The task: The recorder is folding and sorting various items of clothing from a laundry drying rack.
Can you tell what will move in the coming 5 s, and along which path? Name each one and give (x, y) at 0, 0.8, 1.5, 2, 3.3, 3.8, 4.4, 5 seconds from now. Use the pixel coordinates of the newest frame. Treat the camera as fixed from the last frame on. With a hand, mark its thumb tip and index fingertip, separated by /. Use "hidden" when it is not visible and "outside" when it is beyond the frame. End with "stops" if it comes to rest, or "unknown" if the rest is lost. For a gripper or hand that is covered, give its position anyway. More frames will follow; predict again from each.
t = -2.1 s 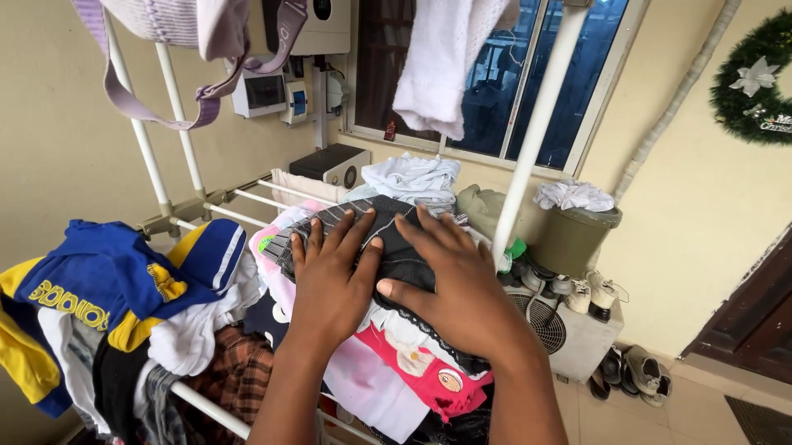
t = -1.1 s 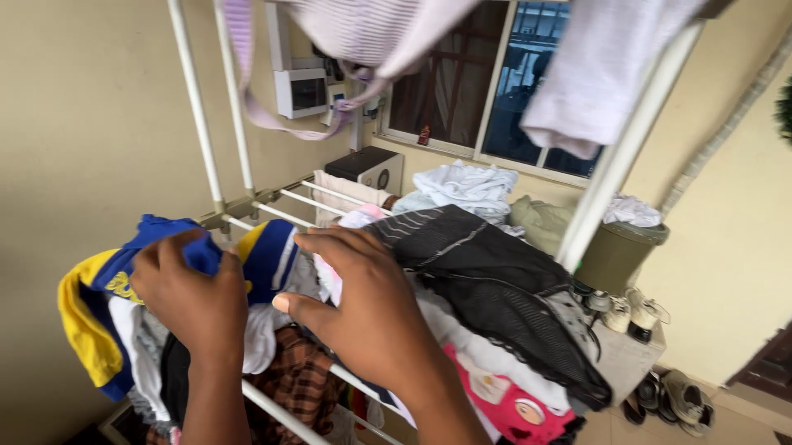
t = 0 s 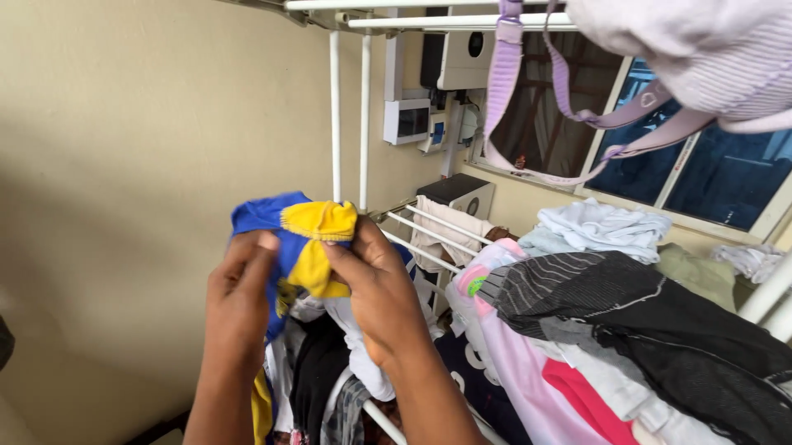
blue and yellow sports garment: (295, 247) (293, 344) (381, 425) outside outside outside outside outside
left hand: (269, 243)/(280, 234) (195, 268)/(182, 273) (244, 307)/(283, 319) (297, 362)/(322, 374) outside/(292, 439) (346, 414)/outside (415, 385)/(381, 351) (400, 373)/(384, 328)
right hand: (329, 243)/(321, 217) (355, 241)/(304, 257) (445, 365)/(431, 312) (541, 307)/(514, 308) (548, 444)/(568, 406) (482, 399)/(530, 378) outside/(462, 331) outside/(439, 397)

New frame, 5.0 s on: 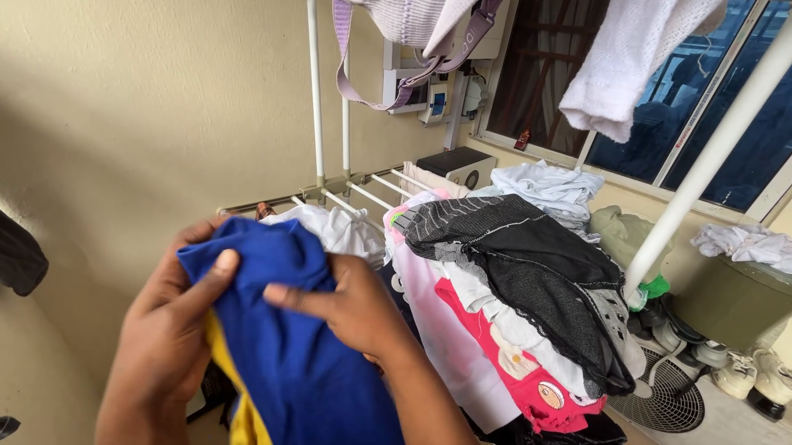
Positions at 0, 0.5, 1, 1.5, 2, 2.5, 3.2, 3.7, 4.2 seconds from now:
blue and yellow sports garment: (291, 340) (323, 282) (317, 352) (288, 350) (330, 287) (332, 264) (246, 232) (176, 231) (242, 237)
left hand: (229, 254)/(236, 228) (327, 326)/(320, 280) (302, 296)/(303, 308) (280, 252)/(271, 289) (317, 282)/(302, 283) (319, 269)/(293, 240) (255, 278)/(243, 247) (198, 259)/(166, 231) (251, 264)/(228, 242)
right hand: (267, 305)/(267, 279) (344, 211)/(328, 207) (322, 260)/(324, 224) (283, 337)/(302, 306) (328, 248)/(359, 256) (342, 240)/(360, 218) (313, 269)/(339, 194) (290, 329)/(289, 313) (301, 280)/(305, 239)

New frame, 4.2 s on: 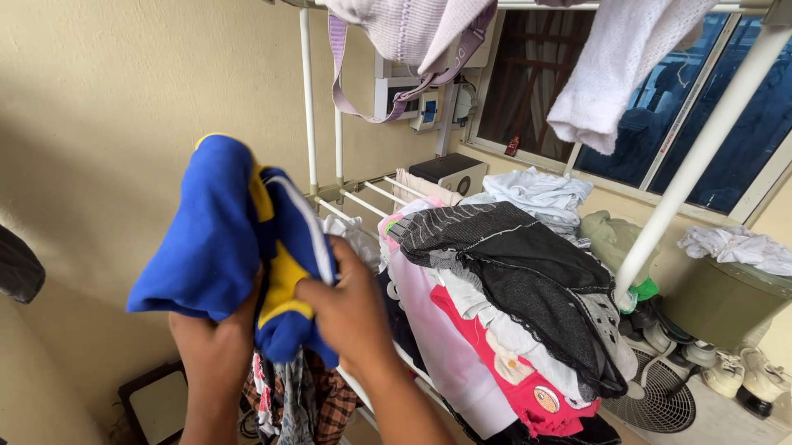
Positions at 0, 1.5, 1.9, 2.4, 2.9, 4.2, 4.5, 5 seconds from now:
blue and yellow sports garment: (241, 247) (549, 272) (527, 277) (499, 272) (525, 260) stops
white T-shirt: (353, 241) (353, 241) (353, 241) (353, 241) (353, 241) (333, 258) (321, 260) (313, 232)
left hand: (249, 274)/(227, 253) (586, 222)/(576, 187) (553, 237)/(544, 225) (510, 240)/(500, 236) (537, 231)/(523, 219) (308, 241)/(296, 241) (308, 268)/(277, 249) (302, 197)/(307, 181)
right hand: (300, 289)/(303, 249) (589, 234)/(590, 232) (580, 245)/(564, 223) (510, 299)/(544, 244) (532, 285)/(558, 237) (416, 222)/(432, 193) (367, 210)/(381, 188) (325, 252)/(341, 228)

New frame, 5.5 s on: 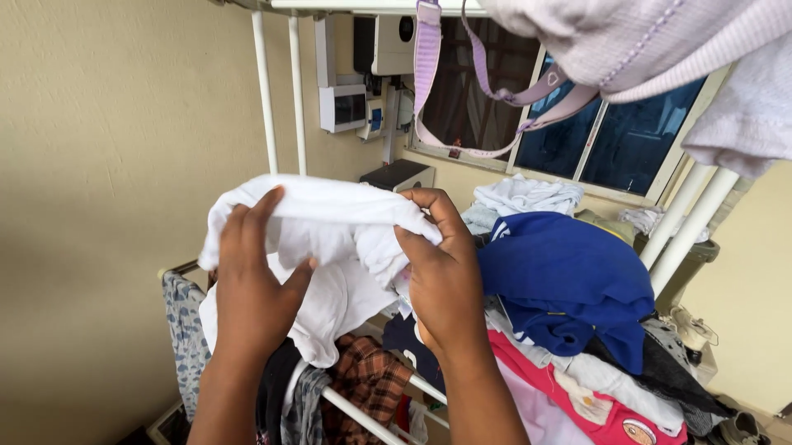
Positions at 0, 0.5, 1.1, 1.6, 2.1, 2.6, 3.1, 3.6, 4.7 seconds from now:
white T-shirt: (328, 247) (360, 312) (322, 324) (313, 359) (283, 344) (309, 346) (398, 309) (411, 300) (596, 289)
left hand: (313, 264)/(281, 195) (260, 297)/(242, 274) (223, 270)/(226, 267) (290, 264)/(296, 269) (232, 251)/(264, 216) (235, 268)/(259, 254) (310, 224)/(330, 221) (374, 214)/(386, 197) (496, 210)/(499, 192)
right hand: (398, 225)/(396, 201) (479, 181)/(466, 170) (396, 257)/(412, 240) (299, 323)/(295, 299) (317, 367)/(297, 317) (367, 358)/(343, 266) (504, 301)/(482, 219) (565, 275)/(522, 221) (677, 259)/(666, 233)

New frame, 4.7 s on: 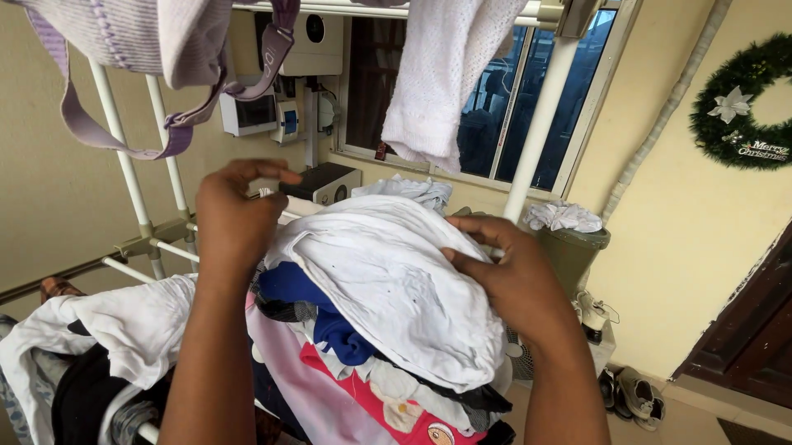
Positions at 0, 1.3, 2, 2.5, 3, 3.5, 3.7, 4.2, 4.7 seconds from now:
white T-shirt: (390, 284) (314, 298) stops
long white garment: (118, 324) (150, 305) (50, 322) (79, 390) (85, 362) (56, 414) (48, 421) outside outside
black leggings with pink cuffs: (87, 389) (87, 389) (131, 389) (163, 392) (150, 348) (94, 370) (92, 379) (97, 359) (206, 381)
left hand: (288, 208)/(294, 189) (92, 289)/(90, 278) outside outside (5, 304)/(25, 286) outside/(6, 316) outside/(19, 322) outside outside
right hand: (445, 250)/(450, 224) (221, 275)/(245, 221) (65, 354)/(130, 302) outside/(69, 372) (36, 392)/(73, 355) (32, 417)/(42, 359) outside/(10, 364) (85, 353)/(86, 331) (158, 308)/(144, 292)

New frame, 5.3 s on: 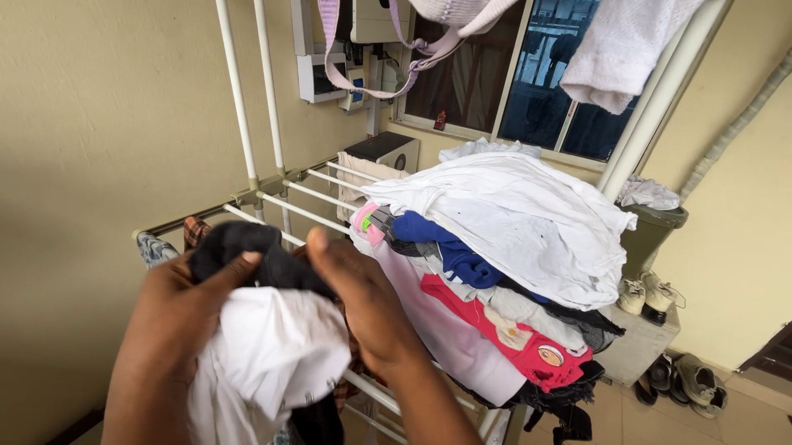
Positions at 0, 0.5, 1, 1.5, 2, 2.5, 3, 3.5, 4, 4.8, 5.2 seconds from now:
long white garment: (266, 358) (209, 395) (238, 376) (257, 366) (164, 359) (203, 363) (243, 367) (284, 360) (291, 220) (337, 214) (347, 217)
black leggings with pink cuffs: (260, 260) (289, 322) (316, 313) (279, 261) (224, 297) (227, 298) (355, 200) (391, 149) (502, 68) (588, 183) (586, 179)
left hand: (253, 261)/(259, 257) (203, 310)/(218, 305) (253, 301)/(240, 307) (264, 277)/(254, 238) (67, 246)/(76, 226) unknown
right hand: (315, 252)/(300, 259) (339, 279)/(372, 291) (338, 273)/(364, 267) (278, 293)/(301, 220) (313, 376)/(306, 364) (334, 385)/(328, 325) (335, 267)/(362, 151) (355, 126)/(407, 62) (534, 53)/outside (638, 228)/(649, 208) (632, 232)/(637, 206)

